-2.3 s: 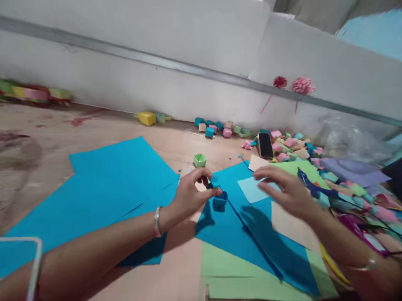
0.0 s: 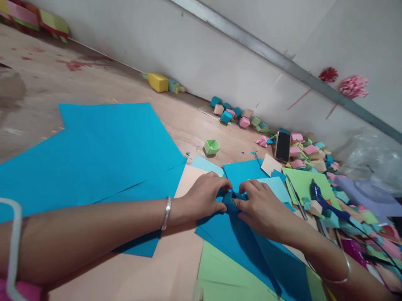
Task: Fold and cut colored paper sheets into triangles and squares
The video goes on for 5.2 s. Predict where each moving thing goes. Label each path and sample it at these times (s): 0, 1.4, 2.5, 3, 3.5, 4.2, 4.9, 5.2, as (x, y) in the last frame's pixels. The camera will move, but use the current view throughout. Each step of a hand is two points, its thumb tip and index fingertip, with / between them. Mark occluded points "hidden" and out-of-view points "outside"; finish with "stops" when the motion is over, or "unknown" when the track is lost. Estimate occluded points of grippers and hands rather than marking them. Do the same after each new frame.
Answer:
small blue paper box: (231, 200) (237, 192) (243, 196) (245, 199) (242, 198) (238, 198) (229, 198) (233, 199)
left hand: (226, 212)/(229, 193) (234, 196)/(236, 181) (240, 207)/(233, 192) (235, 203)/(246, 185) (231, 207)/(243, 185) (226, 202)/(238, 182) (230, 216)/(240, 185) (227, 207)/(236, 190)
right hand: (241, 210)/(235, 205) (242, 201)/(239, 204) (246, 206)/(238, 203) (247, 212)/(239, 210) (250, 208)/(239, 204) (244, 206)/(237, 208) (242, 204)/(233, 200) (250, 208)/(239, 191)

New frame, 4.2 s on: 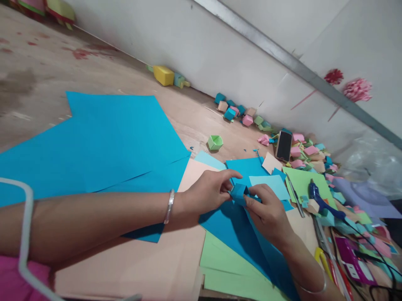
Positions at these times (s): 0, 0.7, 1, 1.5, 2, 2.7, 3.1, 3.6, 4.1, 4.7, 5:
small blue paper box: (239, 192) (230, 192) (235, 193) (240, 193) (241, 199) (236, 190) (238, 191) (236, 193) stops
blue hot glue gun: (322, 201) (322, 201) (322, 201) (322, 201) (322, 201) (322, 201) (324, 198) (396, 213) (345, 217) (296, 222) (293, 223)
left hand: (229, 195)/(241, 177) (231, 209)/(243, 180) (228, 201)/(237, 185) (241, 204)/(247, 187) (244, 201)/(247, 196) (245, 198)/(244, 188) (244, 199)/(245, 190) (240, 201)/(243, 191) (240, 204)/(242, 194) (243, 207)/(244, 195) (242, 207)/(244, 195)
right hand: (246, 200)/(238, 201) (243, 198)/(235, 194) (251, 202)/(242, 185) (246, 201)/(253, 177) (254, 208)/(252, 189) (328, 195)/(331, 190) (342, 210)/(329, 196) (385, 228)/(355, 211) unknown

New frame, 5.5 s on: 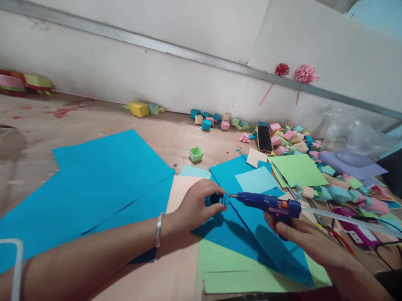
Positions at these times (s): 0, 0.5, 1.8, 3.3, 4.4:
small blue paper box: (217, 199) (218, 199) (217, 197) (224, 164) (230, 169)
small green paper box: (196, 155) (196, 155) (196, 155) (211, 162) (224, 166)
blue hot glue gun: (274, 207) (273, 208) (301, 166) stops
left hand: (226, 208)/(226, 196) (226, 208)/(226, 196) (226, 208)/(223, 195) (204, 169)/(215, 158) (223, 178)/(220, 164)
right hand: (275, 226)/(267, 227) (274, 226)/(266, 225) (278, 177)/(276, 176) (227, 165)/(227, 166) (226, 164)/(226, 169)

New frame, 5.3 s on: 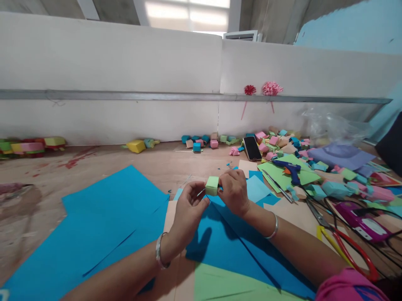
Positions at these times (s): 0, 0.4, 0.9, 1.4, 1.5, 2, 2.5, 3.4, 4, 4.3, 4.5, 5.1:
small blue paper box: (219, 190) hidden hidden hidden hidden (211, 197) (210, 195) (215, 198) (215, 196) (216, 195) stops
left hand: (211, 198)/(204, 186) (210, 199)/(207, 185) (211, 199)/(207, 183) (211, 196)/(208, 184) (211, 194)/(208, 183) (208, 190)/(204, 178) (207, 192)/(202, 174) (208, 192)/(214, 184) (208, 193)/(213, 185) (211, 198)/(215, 185) (209, 196)/(211, 182) (208, 198)/(209, 183)
right hand: (220, 180)/(220, 186) (215, 180)/(211, 173) (216, 180)/(212, 175) (215, 180)/(211, 175) (214, 181)/(210, 176) (215, 185)/(206, 177) (206, 194)/(206, 178) (218, 204)/(217, 194) (219, 200)/(208, 177) (217, 201)/(208, 176) (216, 200)/(207, 177) (215, 199)/(207, 185)

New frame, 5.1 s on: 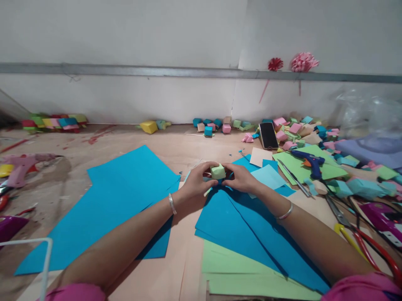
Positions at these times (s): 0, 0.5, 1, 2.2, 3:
right hand: (224, 183)/(217, 169) (221, 181)/(217, 161) (222, 182)/(217, 171) (220, 178)/(219, 169) (228, 178)/(225, 169)

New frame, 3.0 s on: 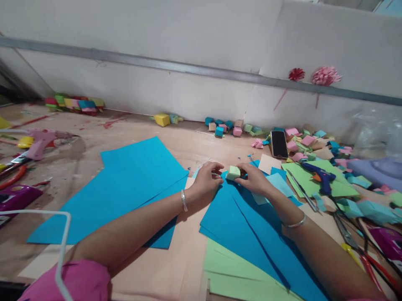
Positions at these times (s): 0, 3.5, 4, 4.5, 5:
small green paper box: (234, 173) (226, 130) stops
left hand: (222, 181)/(224, 170) (209, 169)/(215, 163) stops
right hand: (236, 180)/(234, 170) (232, 133)/(230, 131) unknown

